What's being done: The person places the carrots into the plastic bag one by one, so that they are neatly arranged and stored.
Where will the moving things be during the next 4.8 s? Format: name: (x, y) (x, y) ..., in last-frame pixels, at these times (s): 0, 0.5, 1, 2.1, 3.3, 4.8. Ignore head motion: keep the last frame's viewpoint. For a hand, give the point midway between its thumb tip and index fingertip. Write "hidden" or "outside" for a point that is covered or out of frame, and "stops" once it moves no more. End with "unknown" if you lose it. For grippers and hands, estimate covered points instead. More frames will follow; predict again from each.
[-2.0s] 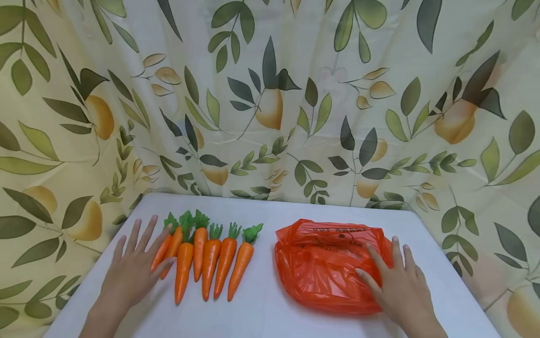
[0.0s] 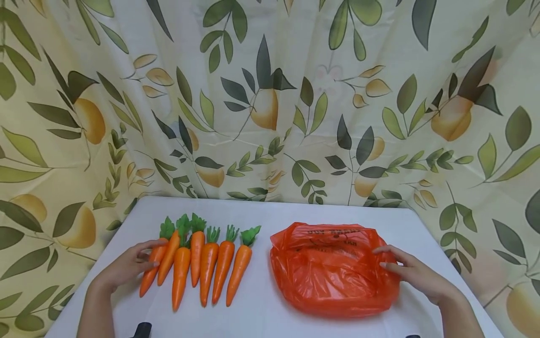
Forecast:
dark orange toy carrot: (153, 267) (153, 266) (161, 249) (228, 240) (307, 251) (338, 272)
red plastic bag: (334, 269) (330, 270) (328, 269) (325, 270) (319, 269) (309, 270)
left hand: (173, 254) (173, 253) (180, 235) (242, 227) (322, 240) (352, 261)
right hand: (386, 258) (382, 261) (379, 261) (378, 266) (369, 259) (360, 264)

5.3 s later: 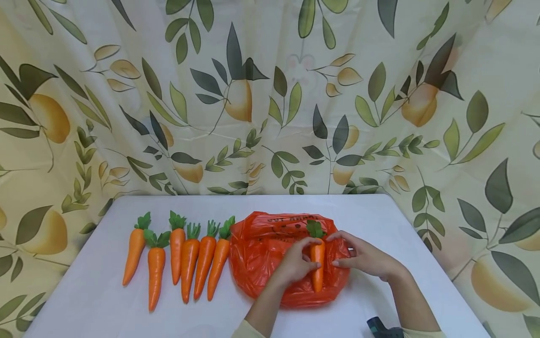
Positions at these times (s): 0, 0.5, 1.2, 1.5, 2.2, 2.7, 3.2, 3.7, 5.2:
left hand: (331, 253) (330, 253) (323, 246) (317, 242) (291, 232) (252, 226) (187, 224) (149, 232) (151, 246)

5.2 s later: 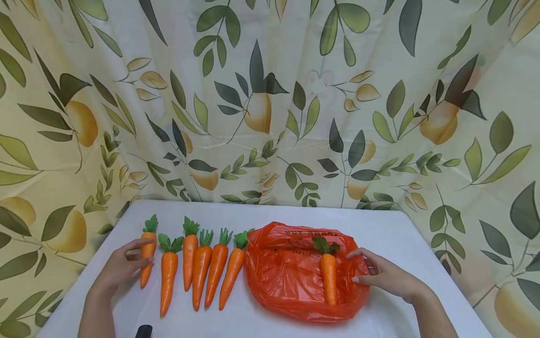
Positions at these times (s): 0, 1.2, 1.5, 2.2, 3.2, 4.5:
light orange toy carrot: (147, 256) (165, 238) (180, 234) (206, 235) (258, 243) (306, 269)
left hand: (164, 250) (180, 230) (196, 227) (222, 228) (273, 235) (321, 263)

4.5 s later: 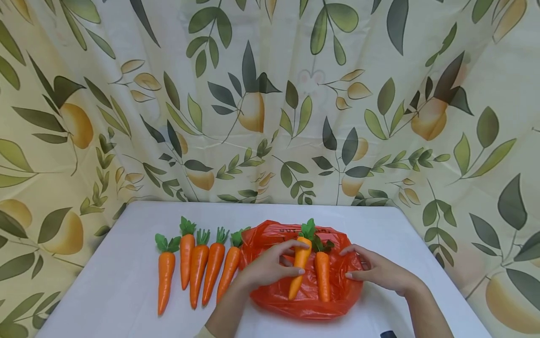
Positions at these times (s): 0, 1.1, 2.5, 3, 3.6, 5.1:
light orange toy carrot: (300, 264) (311, 273) stops
left hand: (316, 259) (329, 273) (325, 268) (324, 266) (314, 251) (223, 239)

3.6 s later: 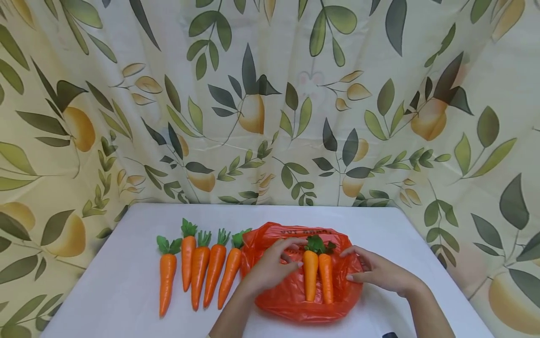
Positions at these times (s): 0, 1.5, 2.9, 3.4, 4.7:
left hand: (315, 252) (224, 240) (168, 252) (176, 255) (184, 261)

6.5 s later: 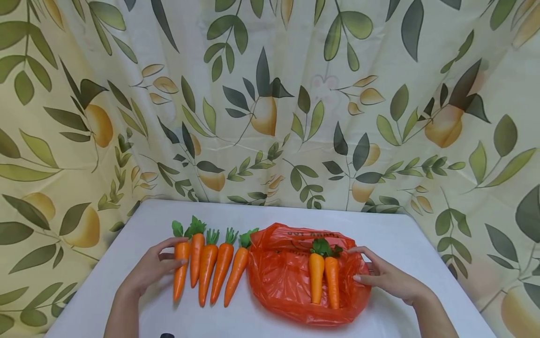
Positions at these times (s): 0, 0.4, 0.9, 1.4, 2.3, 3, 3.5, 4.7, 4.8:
orange toy carrot with split leaves: (181, 269) (188, 259) (208, 251) (227, 248) (256, 250) (280, 260) (294, 269) (304, 277) (304, 277)
left hand: (198, 249) (203, 240) (225, 233) (243, 229) (273, 231) (298, 241) (312, 251) (321, 263) (321, 263)

